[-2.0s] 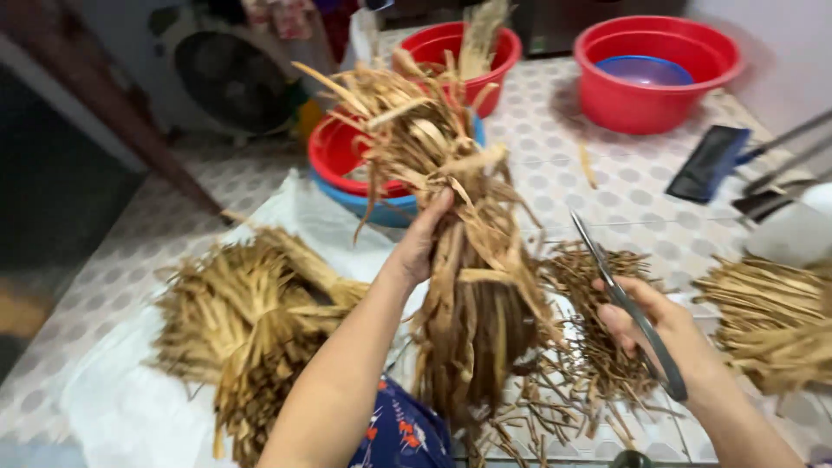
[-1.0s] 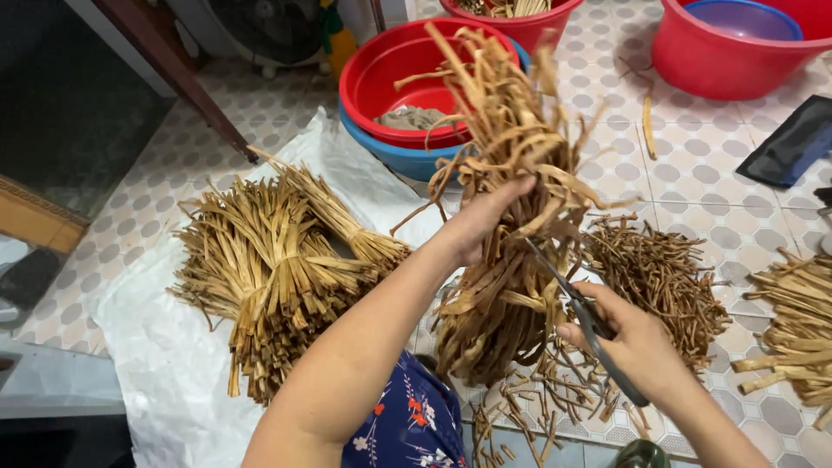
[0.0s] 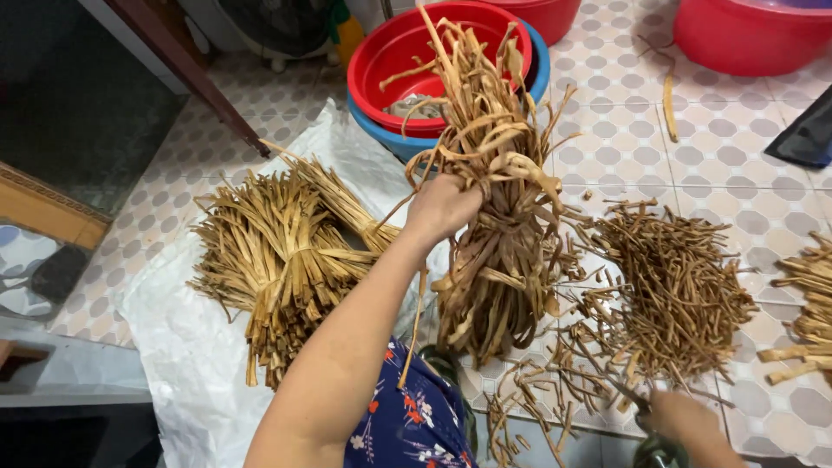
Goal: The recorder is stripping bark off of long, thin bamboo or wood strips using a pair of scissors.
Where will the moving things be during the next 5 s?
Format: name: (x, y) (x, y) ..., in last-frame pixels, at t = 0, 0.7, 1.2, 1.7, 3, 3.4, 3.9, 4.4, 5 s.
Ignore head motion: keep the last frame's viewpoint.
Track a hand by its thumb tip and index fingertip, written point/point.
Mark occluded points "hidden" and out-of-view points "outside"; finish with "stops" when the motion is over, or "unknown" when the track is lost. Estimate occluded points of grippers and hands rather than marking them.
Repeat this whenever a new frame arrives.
dark-handled metal scissors: (640, 406) (651, 436) stops
bundle of dried strips with ragged ends: (498, 202) (566, 225) (610, 258) (577, 245) (562, 230) (560, 204) (553, 222) (545, 210) (532, 217)
left hand: (484, 189)/(467, 202) (550, 242)/(560, 215) (528, 205)/(526, 169) (609, 287)/(596, 250) (606, 212)/(602, 208) (599, 200)/(590, 190) (585, 199)/(585, 185) (569, 195)/(571, 178) (560, 199)/(565, 186)
right hand: (642, 417)/(654, 411) (576, 258)/(591, 205) (617, 224)/(627, 207) (587, 235)/(591, 214) (590, 260)/(607, 257) (593, 255)/(605, 250) (603, 242)/(589, 266) (567, 277)/(561, 281) (624, 243)/(619, 246)

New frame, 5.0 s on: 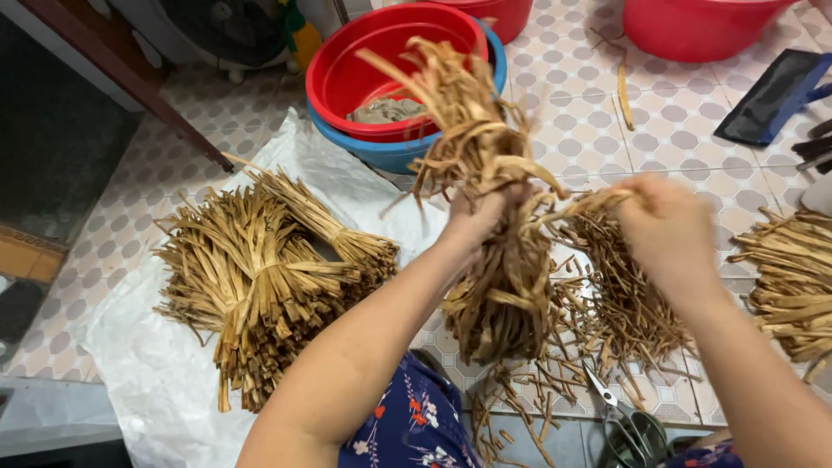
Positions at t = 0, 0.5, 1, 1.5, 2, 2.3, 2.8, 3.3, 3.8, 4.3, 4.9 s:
bundle of dried strips with ragged ends: (491, 208) (475, 200) (484, 188) (509, 196) (491, 194) (498, 193) (489, 193) (491, 204) (514, 197) (509, 205) (480, 177)
left hand: (516, 188)/(521, 175) (497, 165)/(485, 151) (501, 164)/(494, 154) (530, 175)/(529, 163) (507, 169)/(506, 152) (517, 169)/(516, 154) (502, 176)/(499, 159) (506, 179)/(505, 167) (534, 178)/(531, 167) (535, 179)/(529, 176) (507, 156)/(500, 143)
right hand: (579, 226)/(575, 229) (621, 253)/(596, 227) (572, 258)/(561, 251) (556, 247)/(569, 239) (552, 257)/(554, 246) (544, 257)/(560, 254) (564, 275)/(558, 271) (579, 254)/(583, 249) (560, 261)/(555, 246) (518, 273)/(529, 269) (538, 254)/(536, 250)

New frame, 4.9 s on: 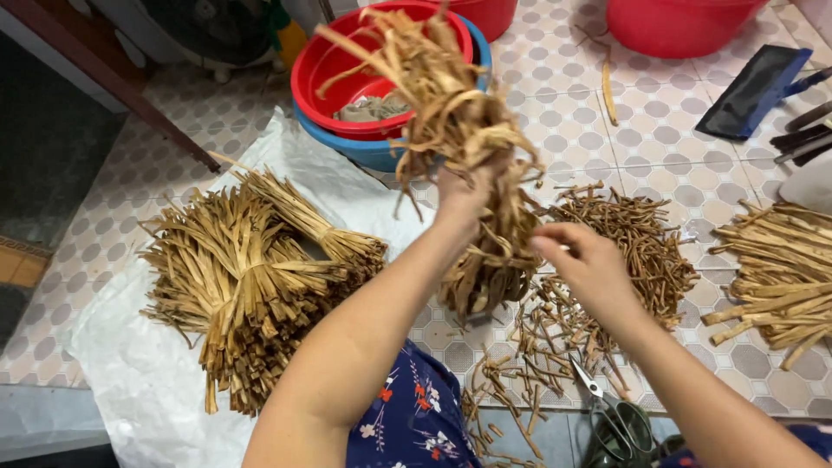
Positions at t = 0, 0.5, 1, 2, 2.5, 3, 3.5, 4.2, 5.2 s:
bundle of dried strips with ragged ends: (474, 175) (477, 187) (351, 190) (497, 138) (460, 344) (467, 341) (472, 333) (468, 287) (468, 287)
left hand: (501, 155)/(494, 142) (487, 180)/(493, 168) (371, 166)/(375, 170) (354, 86)/(349, 67) (367, 359)/(377, 357) (394, 356)/(392, 373) (521, 354)/(496, 318) (431, 278)/(426, 281) (481, 354)/(470, 296)
right hand: (532, 252)/(530, 248) (598, 212)/(592, 212) (695, 272)/(707, 282) (483, 326)/(479, 326) (497, 369)/(491, 373) (508, 366)/(506, 377) (508, 370)/(502, 368) (514, 362)/(519, 373) (575, 378)/(579, 378)

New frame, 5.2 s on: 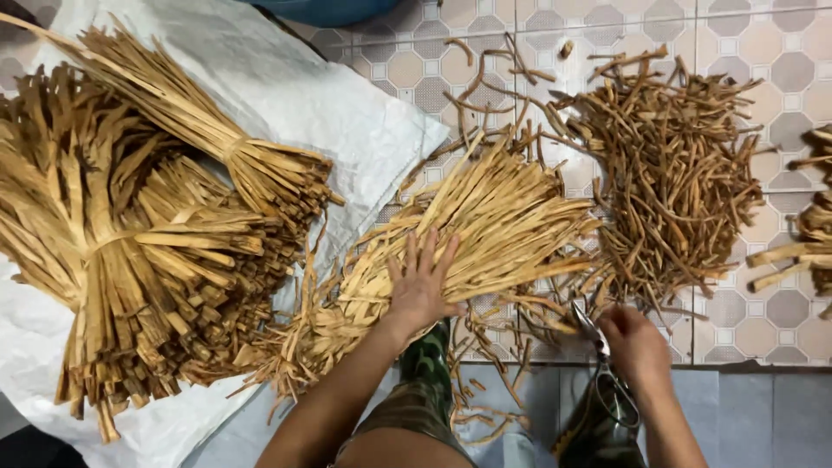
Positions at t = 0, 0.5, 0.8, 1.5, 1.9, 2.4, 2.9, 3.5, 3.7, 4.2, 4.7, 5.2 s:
dark-handled metal scissors: (603, 361) (609, 353) (604, 352) (587, 329) (589, 332) (651, 317) (611, 315) (628, 314) (619, 313) (570, 315) (596, 318) (543, 315)
bundle of dried strips with ragged ends: (435, 260) (436, 252) (436, 253) (442, 251) (452, 261) (455, 252) (449, 247) (449, 256) (448, 258) (449, 269) (449, 270) (442, 259)
left hand: (466, 311)/(453, 228) (492, 220)/(493, 215) (497, 215)/(488, 198) (508, 240)/(506, 238) (529, 271)/(525, 264) (493, 250)/(485, 195) (462, 215)/(462, 188) (481, 265)/(493, 224) (485, 275)/(499, 234) (502, 318)/(513, 275) (510, 308)/(491, 242) (501, 259)/(496, 246)
right hand: (585, 323)/(590, 318) (606, 367)/(624, 340) (610, 371)/(621, 343) (573, 330)/(579, 300) (593, 333)/(585, 319) (648, 319)/(631, 308) (607, 319)/(595, 308) (615, 315)/(611, 301) (607, 318)/(609, 300) (558, 319)/(569, 296) (569, 320)/(575, 304) (536, 325)/(546, 301)

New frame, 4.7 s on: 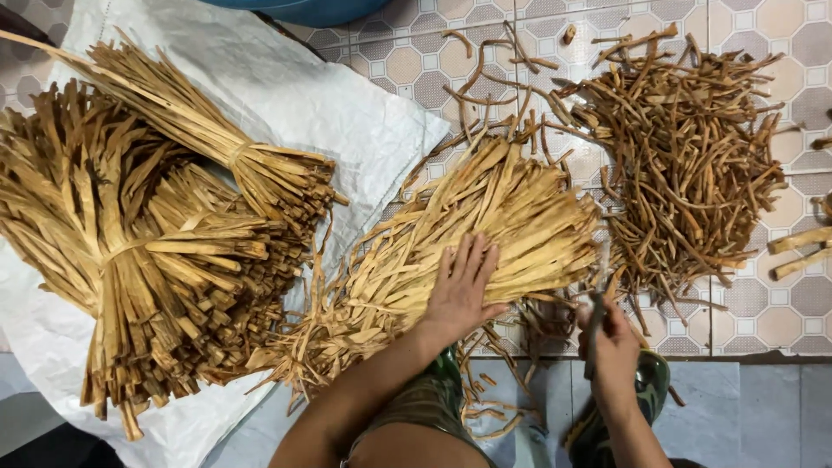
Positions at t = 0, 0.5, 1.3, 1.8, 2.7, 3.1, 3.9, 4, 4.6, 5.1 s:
dark-handled metal scissors: (598, 309) (545, 308) (574, 303) (634, 292) (578, 291) (534, 279) (517, 267) stops
left hand: (511, 301)/(491, 236) (502, 254)/(497, 241) (537, 254)/(534, 251) (521, 268)/(496, 202) (510, 286)/(506, 243) (464, 230)/(465, 210) (471, 218)/(475, 206) (460, 199)/(468, 189) (445, 168)/(442, 167) (455, 178)/(458, 177)
right hand: (572, 312)/(578, 297) (539, 318)/(549, 294) (562, 318)/(569, 291) (615, 301)/(622, 285) (551, 300)/(572, 270) (535, 298)/(542, 260) (516, 281)/(523, 253) stops

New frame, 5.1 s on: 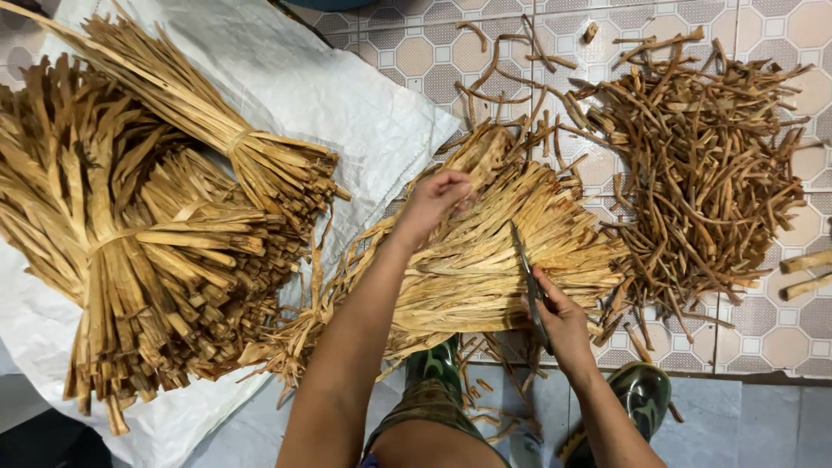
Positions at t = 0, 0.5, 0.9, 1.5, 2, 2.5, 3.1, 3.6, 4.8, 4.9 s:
dark-handled metal scissors: (530, 283) (530, 285) (532, 288) (570, 294) (614, 285) (624, 280) (606, 282) (624, 267) (551, 291) (551, 292)
left hand: (470, 190)/(473, 188) (466, 194)/(460, 182) (463, 186)/(458, 169) (494, 217)/(493, 212) (526, 243)/(534, 221) (523, 232)/(523, 222) (530, 251)/(530, 239) (466, 195)/(451, 173) (480, 228)/(481, 216) (479, 224)/(477, 211)
right hand: (526, 300)/(534, 270) (525, 303)/(534, 272) (527, 304)/(535, 273) (557, 302)/(564, 268) (601, 301)/(605, 268) (611, 300)/(618, 267) (598, 304)/(600, 273) (608, 280)/(608, 257) (539, 304)/(552, 269) (539, 303)/(552, 269)

